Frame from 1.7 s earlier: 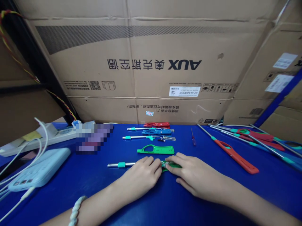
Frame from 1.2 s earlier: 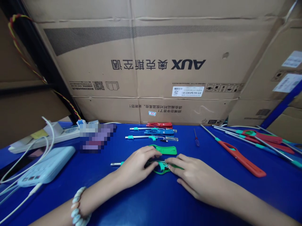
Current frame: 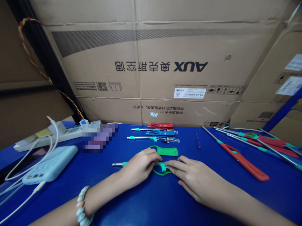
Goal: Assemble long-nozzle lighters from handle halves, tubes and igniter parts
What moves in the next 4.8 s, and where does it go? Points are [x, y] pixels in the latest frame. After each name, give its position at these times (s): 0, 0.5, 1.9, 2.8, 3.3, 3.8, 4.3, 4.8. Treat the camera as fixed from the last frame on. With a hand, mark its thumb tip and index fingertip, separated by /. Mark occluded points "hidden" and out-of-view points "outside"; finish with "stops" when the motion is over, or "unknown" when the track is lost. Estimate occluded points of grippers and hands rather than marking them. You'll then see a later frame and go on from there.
green handle cover half: [163, 151] [163, 151] [163, 151] [163, 151] [165, 152] [168, 156] [169, 165] [169, 167]
left hand: [154, 162]/[163, 163] [156, 161]/[157, 167] [149, 159]/[150, 164] [147, 153]/[151, 149] [150, 152]/[151, 154] [154, 157]/[154, 161] [151, 166]/[157, 163] [152, 164]/[158, 164]
right hand: [180, 178]/[168, 173] [180, 179]/[169, 173] [179, 162]/[174, 165] [178, 154]/[176, 150] [180, 151]/[178, 152] [177, 158]/[173, 155] [179, 169]/[175, 163] [180, 172]/[177, 167]

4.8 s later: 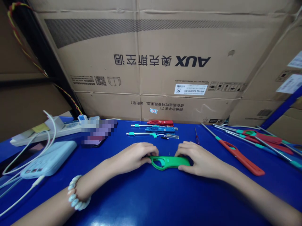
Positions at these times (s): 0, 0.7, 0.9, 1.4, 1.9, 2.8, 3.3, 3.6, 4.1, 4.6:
green lighter body with metal nozzle: [161, 166] [161, 166] [162, 166] [162, 164] [163, 160] [164, 155] [165, 160] [166, 149] [168, 146] [162, 155]
green handle cover half: [169, 162] [169, 162] [169, 162] [168, 161] [167, 159] [167, 155] hidden hidden hidden hidden
left hand: [151, 159]/[157, 159] [151, 160]/[155, 161] [152, 160]/[154, 163] [156, 163]/[158, 154] [154, 159]/[152, 160] [157, 153]/[154, 153] [165, 163]/[161, 158] [154, 154]/[156, 137] [146, 140]/[138, 143] [159, 156]/[152, 155]
right hand: [179, 167]/[176, 162] [178, 169]/[176, 161] [177, 170]/[176, 162] [177, 172]/[178, 161] [174, 167]/[178, 166] [173, 162]/[178, 162] [172, 168]/[174, 166] [177, 157]/[180, 155] [178, 152]/[182, 153] [173, 161]/[177, 161]

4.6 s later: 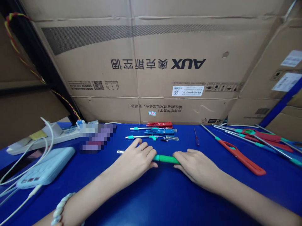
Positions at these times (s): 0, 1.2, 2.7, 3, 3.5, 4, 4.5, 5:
green lighter body with metal nozzle: [161, 159] [162, 163] [164, 168] stops
small purple-handled screwdriver: [197, 141] [197, 141] [197, 141] [197, 141] [197, 141] [197, 141] [197, 141] [191, 153]
tiny screw: [169, 154] hidden hidden [169, 160] [170, 161] [170, 162] hidden hidden
left hand: [159, 160]/[152, 159] [158, 164]/[153, 168] [161, 170]/[169, 165] stops
right hand: [173, 164]/[177, 164] [171, 168]/[172, 161] [173, 156]/[172, 161] [170, 158]/[171, 164] [169, 160]/[170, 165] [172, 162]/[171, 162] [184, 145]/[179, 147] [191, 155]/[187, 156]

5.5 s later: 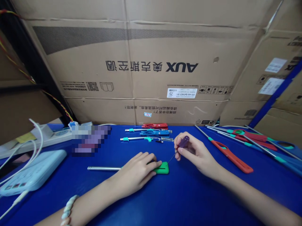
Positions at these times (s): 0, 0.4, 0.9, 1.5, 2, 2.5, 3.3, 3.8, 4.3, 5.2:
green lighter body with metal nozzle: [159, 168] [159, 169] [162, 174] [164, 176] stops
small purple-handled screwdriver: [183, 143] [182, 145] [179, 149] hidden hidden hidden hidden hidden hidden hidden
left hand: [155, 171]/[163, 166] [156, 172]/[163, 167] [158, 177]/[167, 170] [159, 181]/[170, 172] stops
right hand: [178, 148]/[179, 147] [176, 150]/[177, 150] [175, 156]/[172, 143] [180, 157]/[168, 146] [176, 157]/[169, 143] [179, 157]/[166, 141] [179, 156]/[168, 149] [177, 160]/[168, 149] [180, 155]/[164, 146] [178, 158]/[165, 146]

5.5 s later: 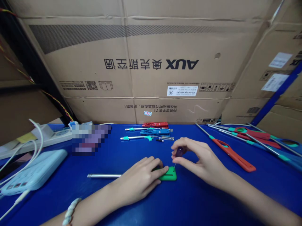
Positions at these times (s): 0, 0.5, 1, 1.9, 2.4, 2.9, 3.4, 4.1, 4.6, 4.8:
green lighter body with metal nozzle: [165, 175] [166, 174] [166, 174] [152, 170] [165, 174] [188, 176] [216, 152] [221, 151] stops
small purple-handled screwdriver: [178, 153] [179, 155] [179, 154] [175, 152] [183, 160] [190, 155] [201, 135] [205, 134] hidden hidden
left hand: [159, 179]/[171, 171] [159, 179]/[171, 170] [155, 178]/[172, 171] [146, 152]/[157, 146] [145, 150]/[153, 147] [146, 151]/[154, 148] [146, 152]/[153, 150] [143, 149]/[149, 148] [134, 142]/[140, 139] [134, 143]/[141, 138]
right hand: [175, 157]/[172, 151] [173, 161]/[168, 151] [177, 158]/[175, 157] [172, 154]/[172, 158] [163, 180]/[166, 172] [179, 172]/[180, 170] [203, 139]/[204, 139] [205, 135]/[207, 133] [184, 131]/[179, 130] [187, 135]/[180, 136]

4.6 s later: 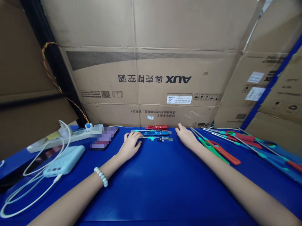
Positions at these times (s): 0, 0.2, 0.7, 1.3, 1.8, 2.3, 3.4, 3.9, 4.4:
blue handle halves: [157, 133] [157, 133] [157, 133] [159, 133] [160, 134] [160, 137] [164, 134] [169, 132] [163, 137]
metal tube with teal fittings and igniter: [149, 138] [149, 138] [149, 138] [149, 138] [149, 138] [152, 142] [153, 143] [150, 141] [148, 147]
left hand: [139, 141]/[144, 139] [140, 142]/[145, 138] [145, 144]/[150, 138] [154, 138]/[155, 134] [154, 138]/[154, 136] [151, 142]/[155, 141] [151, 138]/[154, 138] [169, 149]/[171, 139] [167, 160]/[172, 148]
right hand: [181, 133]/[177, 133] [184, 137]/[178, 137] [173, 137]/[169, 132] [168, 143]/[164, 135] [169, 144]/[165, 139] [169, 144]/[168, 144] [173, 138]/[172, 134] [176, 135]/[176, 132] [173, 139]/[171, 136]

